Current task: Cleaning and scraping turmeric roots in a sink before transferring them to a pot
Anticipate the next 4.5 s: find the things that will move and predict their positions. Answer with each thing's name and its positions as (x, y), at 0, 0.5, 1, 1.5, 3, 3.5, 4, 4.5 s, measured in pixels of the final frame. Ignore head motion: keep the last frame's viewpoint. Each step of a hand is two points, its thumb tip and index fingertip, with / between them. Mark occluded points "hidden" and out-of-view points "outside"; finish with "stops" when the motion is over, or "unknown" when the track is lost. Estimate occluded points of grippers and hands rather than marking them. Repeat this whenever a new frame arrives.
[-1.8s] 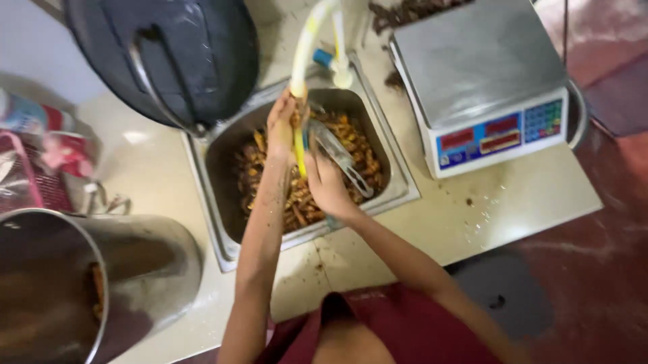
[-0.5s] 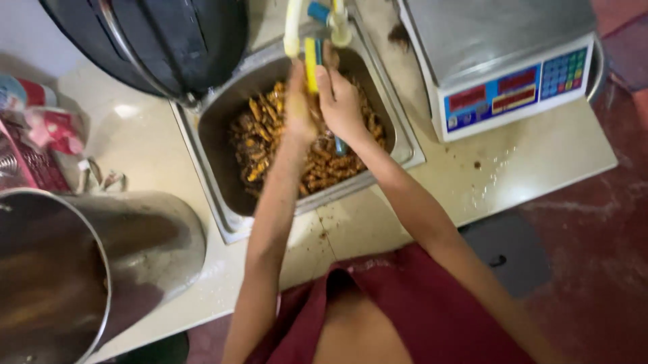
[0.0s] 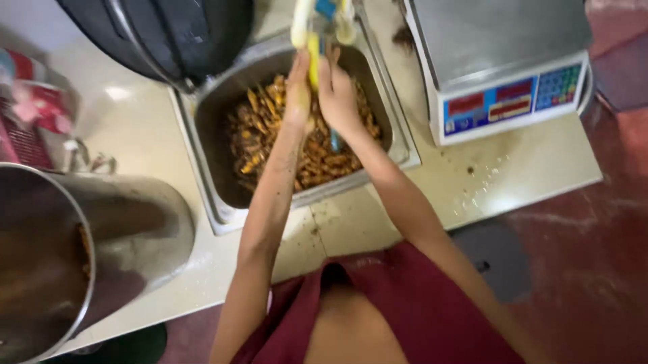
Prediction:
teal scrub brush with yellow bristles: (321, 81) (316, 94) (320, 69) (310, 128) (343, 103) (310, 88) (344, 85) (317, 91)
ridged turmeric root: (305, 80) (304, 83) (303, 85) (292, 65) (309, 83) (293, 73) (303, 75) (295, 76)
left hand: (302, 52)/(314, 46) (292, 44)/(310, 53) (295, 59)/(318, 60) (281, 46)/(297, 31) (301, 59)/(304, 42) (286, 53)/(298, 54) (304, 80)/(295, 62) (306, 101)/(302, 82)
right hand: (321, 71)/(305, 94) (308, 78)/(295, 83) (322, 41)/(308, 59) (306, 103)/(300, 84) (346, 83)/(339, 78) (310, 85)/(308, 75) (341, 70)/(332, 73) (314, 75)/(310, 89)

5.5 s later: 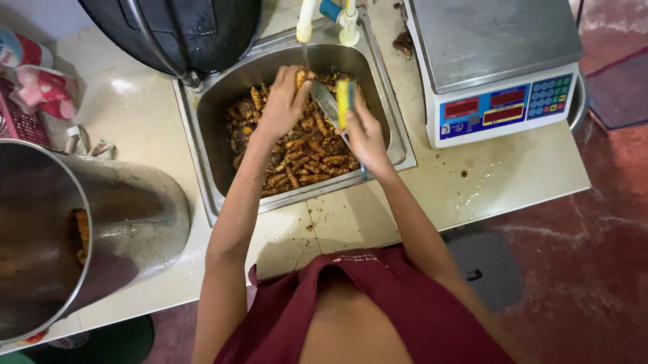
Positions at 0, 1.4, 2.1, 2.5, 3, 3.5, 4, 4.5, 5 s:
teal scrub brush with yellow bristles: (351, 121) (342, 117) (350, 143) (369, 147) (363, 147) (361, 153) (366, 153) (362, 149) (359, 143)
ridged turmeric root: (301, 79) (300, 81) (299, 58) hidden hidden hidden hidden hidden hidden
left hand: (309, 83)/(313, 77) (308, 85)/(303, 73) (311, 58)/(310, 55) (310, 44)/(313, 55) (149, 234)/(126, 220) (267, 151)/(279, 134) (305, 154)/(317, 139) (330, 128)/(319, 118) (311, 130)/(317, 122)
right hand: (344, 113)/(350, 89) (336, 106)/(337, 90) (346, 131)/(346, 112) (365, 137)/(370, 119) (361, 142)/(367, 123) (360, 149)/(368, 126) (363, 148)/(373, 125) (359, 148)/(371, 125) (353, 137)/(362, 116)

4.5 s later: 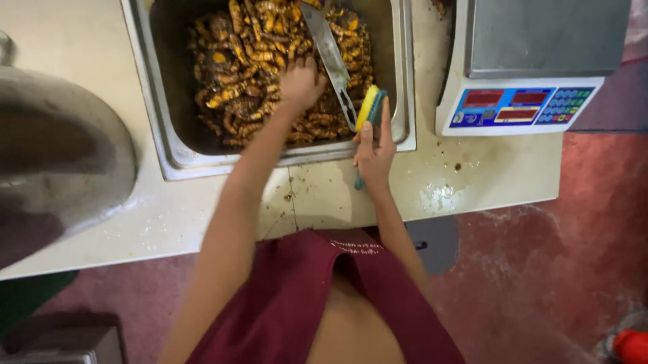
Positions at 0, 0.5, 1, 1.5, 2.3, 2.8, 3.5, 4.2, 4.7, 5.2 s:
teal scrub brush with yellow bristles: (370, 126) (366, 118) (321, 93) (317, 81) (325, 50) (343, 52) (352, 53) (338, 37) (370, 21) (322, 78)
long orange turmeric root: hidden (310, 67) (313, 30) (313, 15) (307, 12) (328, 20) (332, 37) (323, 39) (330, 7) outside
left hand: (322, 80)/(311, 65) (304, 82)/(312, 73) (317, 36)/(314, 6) (314, 11)/outside outside (324, 19)/outside outside (318, 10)/(334, 10) outside outside
right hand: (367, 125)/(385, 99) (362, 110)/(375, 85) (319, 77)/(330, 42) (318, 64)/(326, 43) (320, 41)/(321, 17) (335, 56)/(331, 48) (346, 49)/(340, 42) (341, 33)/outside (365, 10)/(350, 2) (332, 50)/(321, 39)

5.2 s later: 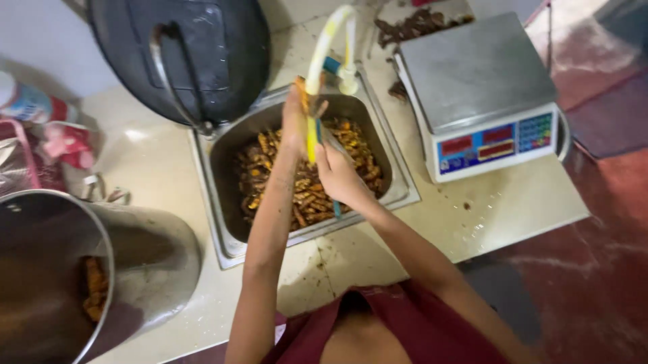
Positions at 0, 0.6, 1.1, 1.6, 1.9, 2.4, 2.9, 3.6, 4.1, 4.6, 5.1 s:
teal scrub brush with yellow bristles: (320, 157) (321, 153) (334, 127) (320, 147) (321, 141) (345, 143) (332, 150) (330, 134) (330, 128) (326, 128) (356, 147)
long orange turmeric root: (303, 97) (304, 104) (311, 116) (306, 97) (307, 104) (307, 117) (307, 117) (304, 107) (313, 113) (317, 112) (321, 111)
left hand: (294, 85)/(305, 78) (297, 100)/(299, 97) (296, 90)/(326, 88) (305, 90)/(310, 79) (308, 96)/(311, 92) (294, 91)/(320, 78) (296, 101)/(303, 107) (289, 97)/(299, 102) (287, 89)/(293, 95) (302, 102)/(317, 109) (307, 85)/(316, 84)
right hand: (321, 137)/(314, 133) (327, 108)/(321, 115) (336, 117)/(333, 132) (319, 124)/(314, 143) (317, 121)/(313, 143) (343, 133)/(335, 138) (328, 139)/(332, 114) (335, 127)/(327, 140) (328, 127)/(334, 100) (323, 121)/(328, 97) (355, 139)/(362, 115)

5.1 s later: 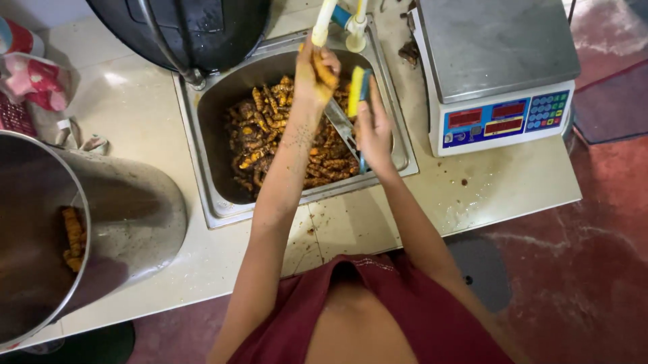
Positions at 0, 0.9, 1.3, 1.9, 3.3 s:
teal scrub brush with yellow bristles: (360, 113) (322, 114) (364, 98) (359, 121) (321, 93)
long orange turmeric root: (324, 71) (300, 86) (321, 85) (319, 81) hidden
left hand: (311, 39)/(321, 39) (283, 51)/(290, 67) (305, 57)/(310, 72) (311, 51)/(317, 53) (318, 78)/(318, 51)
right hand: (361, 104)/(371, 77) (325, 93)/(313, 101) (367, 83)/(360, 75) (355, 110)/(362, 90) (330, 87)/(328, 81)

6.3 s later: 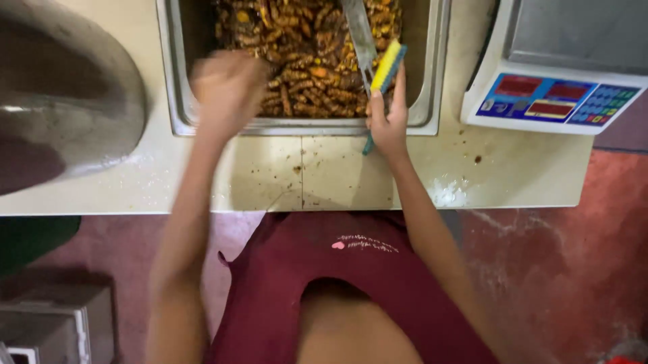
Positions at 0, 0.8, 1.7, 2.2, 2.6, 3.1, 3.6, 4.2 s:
teal scrub brush with yellow bristles: (383, 89) (367, 62) outside outside (353, 0) outside (395, 12) outside
small brownish turmeric root: hidden (330, 40) hidden hidden hidden outside outside hidden
left hand: (249, 68)/(257, 81) (333, 22)/(340, 21) outside outside outside outside outside outside
right hand: (377, 91)/(399, 61) (370, 61)/(384, 29) outside outside outside outside (395, 10)/outside outside

